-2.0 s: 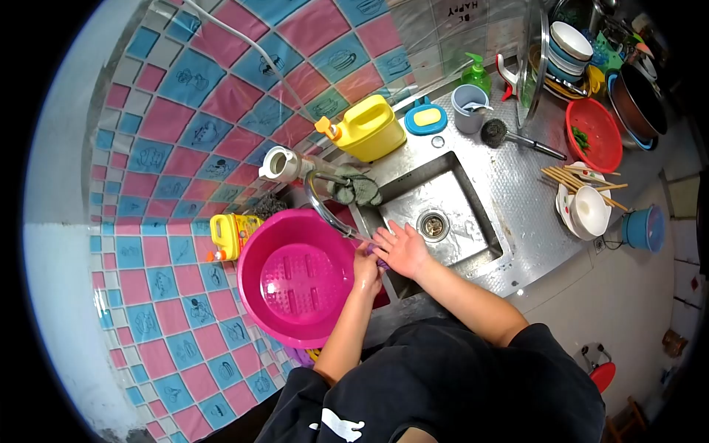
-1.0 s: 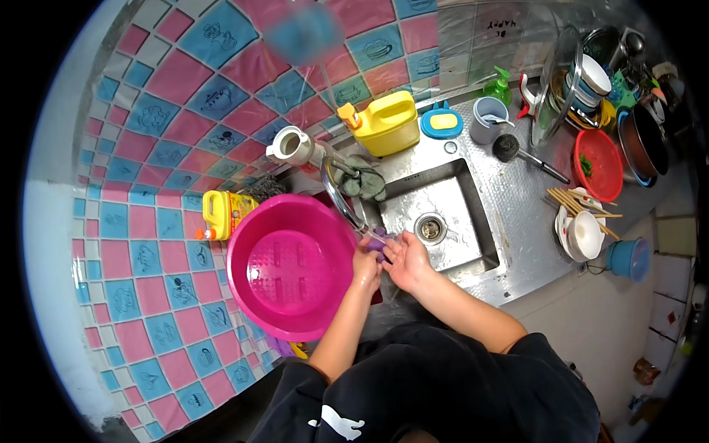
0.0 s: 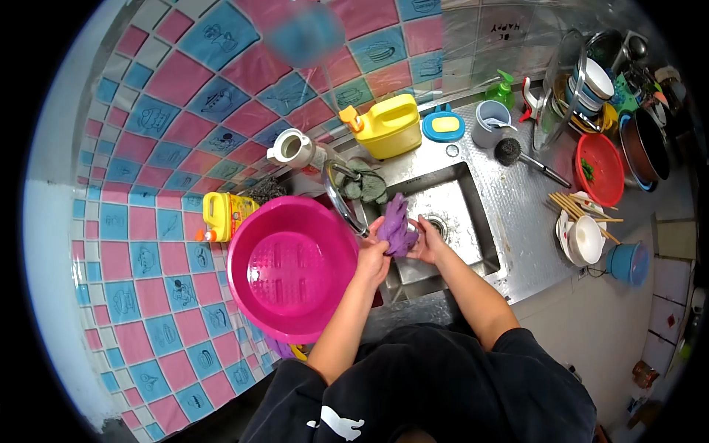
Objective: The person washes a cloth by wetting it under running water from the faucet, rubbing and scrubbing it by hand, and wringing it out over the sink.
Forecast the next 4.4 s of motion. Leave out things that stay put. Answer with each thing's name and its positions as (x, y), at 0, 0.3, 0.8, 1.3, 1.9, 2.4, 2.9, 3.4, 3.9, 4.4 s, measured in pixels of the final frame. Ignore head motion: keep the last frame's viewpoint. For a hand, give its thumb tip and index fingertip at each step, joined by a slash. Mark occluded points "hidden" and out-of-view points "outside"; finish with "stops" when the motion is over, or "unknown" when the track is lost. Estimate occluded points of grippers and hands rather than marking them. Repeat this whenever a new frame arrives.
purple cloth: (395, 227) (399, 241) (409, 240) (409, 228) (401, 236) (393, 241) (398, 240) (386, 252) (378, 257) (387, 244)
left hand: (390, 243)/(382, 217) (385, 221)/(405, 233) (394, 238)/(401, 238) (372, 227)/(374, 222) (398, 233)/(404, 227) (382, 227)/(397, 227) (380, 231)/(395, 234) (381, 237)/(389, 239) (366, 249)/(375, 242) (375, 223)/(388, 228)
right hand: (417, 218)/(409, 222) (385, 242)/(392, 239) (421, 224)/(427, 220) (441, 217)/(440, 210) (408, 225)/(415, 229) (391, 254)/(393, 240) (392, 233)/(393, 234) (414, 222)/(408, 219) (427, 221)/(416, 227) (385, 241)/(391, 233)

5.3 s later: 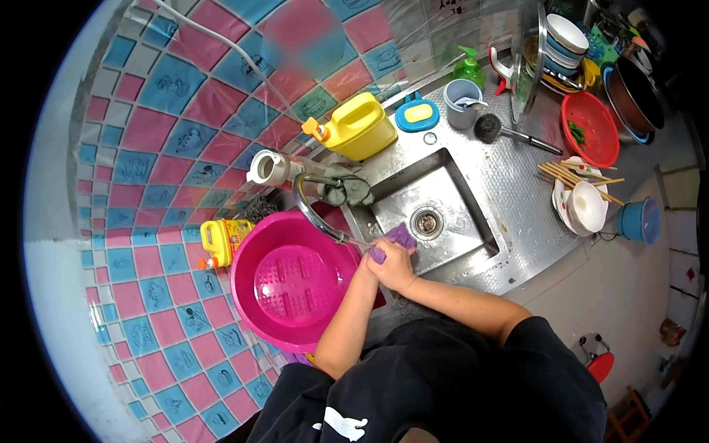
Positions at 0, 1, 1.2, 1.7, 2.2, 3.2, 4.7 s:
purple cloth: (394, 240) (380, 235) (383, 229) (389, 234) (386, 242) (412, 235) (365, 181)
left hand: (374, 227)/(395, 230) (369, 229)/(378, 230) (364, 227)/(375, 233) (333, 213)/(325, 199) (370, 224)/(390, 220) (397, 244)/(399, 240) (338, 177)/(346, 166)
right hand: (369, 257)/(376, 252) (369, 235)/(375, 235) (366, 224)/(371, 230) (396, 212)/(396, 211) (373, 247)/(375, 240) (420, 255)/(418, 241) (351, 148)/(350, 138)

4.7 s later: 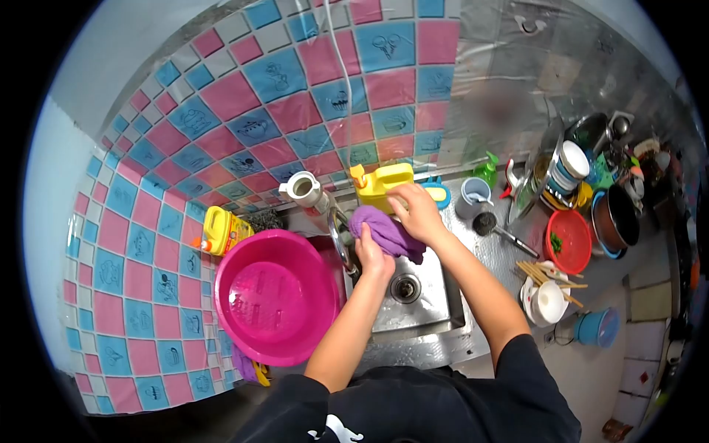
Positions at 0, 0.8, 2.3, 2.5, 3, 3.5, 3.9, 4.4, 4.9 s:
purple cloth: (385, 233) (362, 199) (374, 206) (375, 208) (374, 207) (382, 222) (395, 278) (399, 290) (389, 282)
left hand: (367, 221)/(374, 215) (351, 191)/(351, 184) (359, 195)/(365, 193) (361, 197)/(367, 192) (366, 204)/(365, 195) (369, 218)/(370, 209) (385, 263)/(392, 261) (385, 276)/(413, 283) (380, 283)/(394, 281)
right hand: (392, 203)/(393, 195) (354, 175)/(354, 170) (353, 177)/(359, 175) (355, 173)/(360, 175) (356, 170)/(358, 172) (362, 159)/(360, 159) (392, 269)/(389, 255) (370, 312)/(379, 307) (378, 314)/(382, 289)

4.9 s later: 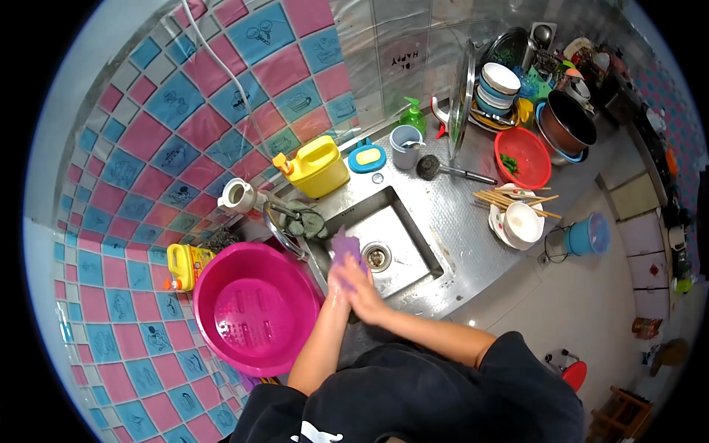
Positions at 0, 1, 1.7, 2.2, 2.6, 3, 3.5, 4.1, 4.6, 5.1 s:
purple cloth: (347, 255) (354, 276) (349, 276) (354, 273) (351, 260) (361, 275) (356, 266) (346, 256) (344, 262) (349, 273)
left hand: (342, 259)/(354, 253) (336, 261)/(360, 268) (330, 258)/(349, 260) (338, 263)/(354, 262) (346, 263)/(353, 264) (347, 262)/(353, 263) (337, 258)/(350, 251) (346, 259)/(353, 252) (345, 265)/(351, 257) (346, 267)/(356, 268)
right hand: (345, 289)/(339, 264) (329, 296)/(334, 288) (357, 258)/(360, 259) (328, 300)/(339, 297) (339, 269)/(345, 270) (351, 247)/(347, 244) (318, 301)/(324, 289) (342, 255)/(342, 249) (340, 262)/(342, 249) (325, 300)/(331, 297)

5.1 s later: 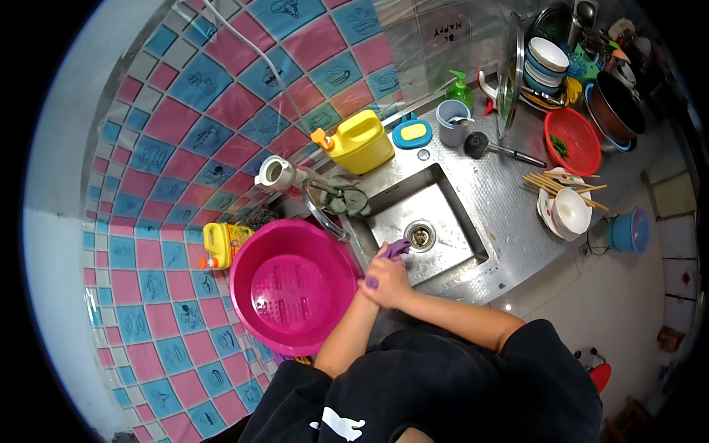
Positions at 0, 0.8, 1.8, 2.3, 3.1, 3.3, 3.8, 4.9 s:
purple cloth: (391, 255) (393, 245) (396, 245) (401, 247) (386, 242) (382, 248) (403, 244) (396, 263)
left hand: (388, 248)/(398, 249) (395, 247)/(377, 236) (391, 245)/(403, 237) (396, 257)/(400, 237) (387, 238)/(398, 238) (384, 240)/(393, 238) (397, 252)/(391, 239) (387, 242)/(403, 242)
right hand: (365, 282)/(371, 280) (393, 220)/(403, 227) (401, 235)/(401, 229) (404, 225)/(393, 224) (380, 249)/(386, 243) (377, 254)/(382, 251) (410, 213)/(407, 201) (381, 245)/(387, 242)

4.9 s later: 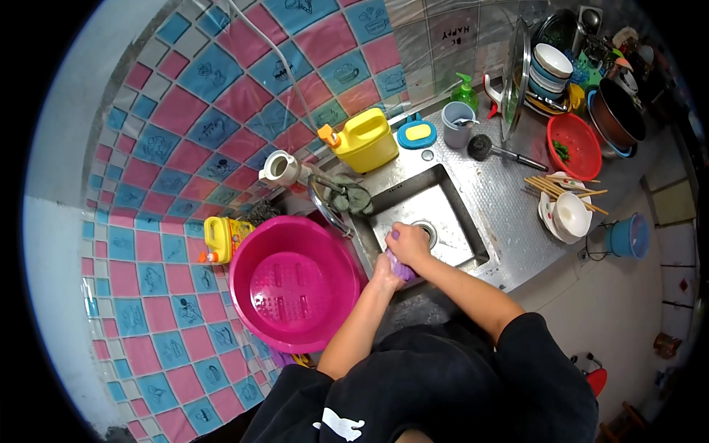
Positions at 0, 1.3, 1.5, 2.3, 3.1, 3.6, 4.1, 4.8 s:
purple cloth: (399, 261) (397, 248) (400, 252) (389, 250) (401, 251) (399, 254) (402, 249) (397, 237)
left hand: (390, 240)/(406, 241) (383, 236)/(392, 239) (389, 244)/(399, 243) (365, 232)/(390, 227) (394, 247)/(405, 241) (391, 246)/(402, 243) (392, 248)/(401, 243) (400, 242)/(409, 234)
right hand: (384, 243)/(390, 240) (407, 245)/(409, 240) (369, 280)/(373, 268) (416, 226)/(402, 239) (396, 237)/(398, 229) (393, 236)/(393, 226) (403, 220)/(410, 210) (396, 238)/(401, 238)

